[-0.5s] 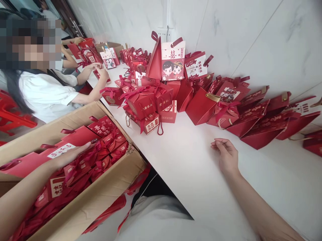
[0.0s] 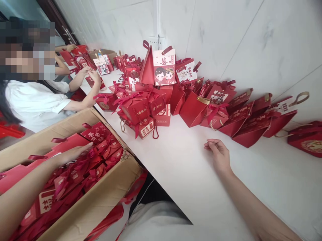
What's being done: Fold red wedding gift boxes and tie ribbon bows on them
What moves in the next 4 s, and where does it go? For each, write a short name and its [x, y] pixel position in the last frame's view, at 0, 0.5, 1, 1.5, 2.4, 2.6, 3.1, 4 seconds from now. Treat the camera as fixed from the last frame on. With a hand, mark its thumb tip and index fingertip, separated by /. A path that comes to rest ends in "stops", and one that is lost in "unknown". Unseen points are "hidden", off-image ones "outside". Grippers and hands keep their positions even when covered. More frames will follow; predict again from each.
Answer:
red gift box with ribbon bow and gold rope handle: [215, 116] [215, 116] [215, 116] [215, 116] [215, 116] [215, 116] [213, 116] [211, 146]
hexagonal red gift box with gold emblem: [308, 141] [308, 141] [308, 141] [308, 141] [308, 141] [308, 141] [308, 141] [312, 132]
right hand: [209, 142]/[208, 141] [209, 139]/[207, 139] [211, 137]/[209, 136] [208, 135]/[207, 135] [209, 136]/[208, 135] [215, 122]/[213, 116] [210, 125]/[213, 102] [309, 120]/outside

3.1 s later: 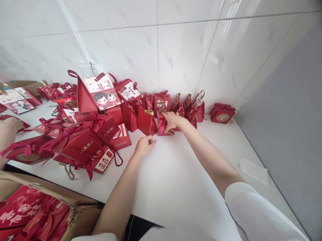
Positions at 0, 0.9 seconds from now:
red gift box with ribbon bow and gold rope handle: [165, 125] [171, 153]
left hand: [156, 141]/[151, 144] [170, 152]/[169, 140]
right hand: [165, 133]/[161, 114] [214, 109]/[229, 105]

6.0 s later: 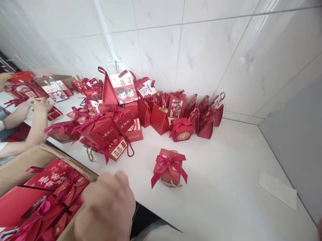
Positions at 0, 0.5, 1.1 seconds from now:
red gift box with ribbon bow and gold rope handle: [170, 168] [170, 168] [168, 156]

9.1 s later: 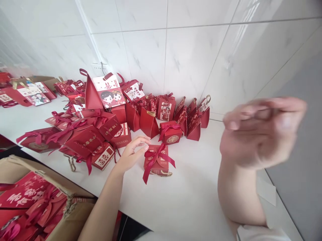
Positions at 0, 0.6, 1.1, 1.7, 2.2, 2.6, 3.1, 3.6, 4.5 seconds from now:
left hand: [147, 146]/[150, 146] [158, 152]/[157, 151] [158, 155]/[158, 155] [153, 155]/[156, 150] [149, 158]/[145, 160] [143, 159]/[146, 157] [148, 162]/[147, 160] [152, 157]/[149, 159] [151, 156]/[143, 164]
right hand: [277, 116]/[262, 108] [163, 136]/[162, 143] [160, 149]/[167, 154] [162, 149]/[164, 154] [164, 155]/[168, 161] [164, 152]/[163, 158] [164, 156]/[168, 161] stops

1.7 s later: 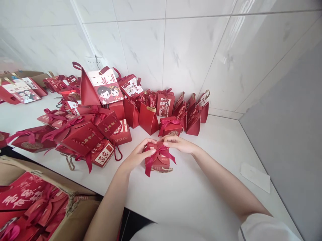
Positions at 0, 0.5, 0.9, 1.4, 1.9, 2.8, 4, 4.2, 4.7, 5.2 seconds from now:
left hand: [155, 150]/[157, 145] [150, 153]/[147, 156] [145, 155]/[148, 152] [150, 157]/[148, 155] [154, 152]/[151, 154] [152, 151]/[145, 159] [160, 155]/[144, 156] [160, 156]/[144, 157] [156, 146]/[155, 153] [158, 152]/[145, 155]
right hand: [164, 143]/[166, 149] [166, 150]/[170, 155] [166, 146]/[164, 153] [166, 151]/[170, 155] [166, 149]/[170, 154] [165, 150]/[170, 156] [161, 144]/[162, 153] [159, 143]/[163, 152] [156, 170]/[153, 165] [147, 178]/[143, 179]

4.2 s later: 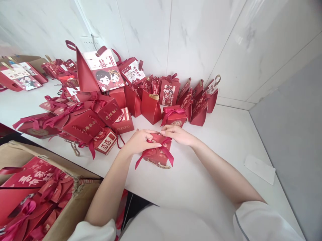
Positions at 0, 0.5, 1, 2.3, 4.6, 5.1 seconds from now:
left hand: [162, 145]/[145, 146] [158, 135]/[156, 142] [159, 142]/[146, 144] [150, 136]/[148, 133] [160, 142]/[154, 135] [160, 142]/[154, 134]
right hand: [161, 132]/[165, 141] [157, 159]/[154, 154] [147, 166]/[144, 167] [168, 151]/[162, 144] unknown

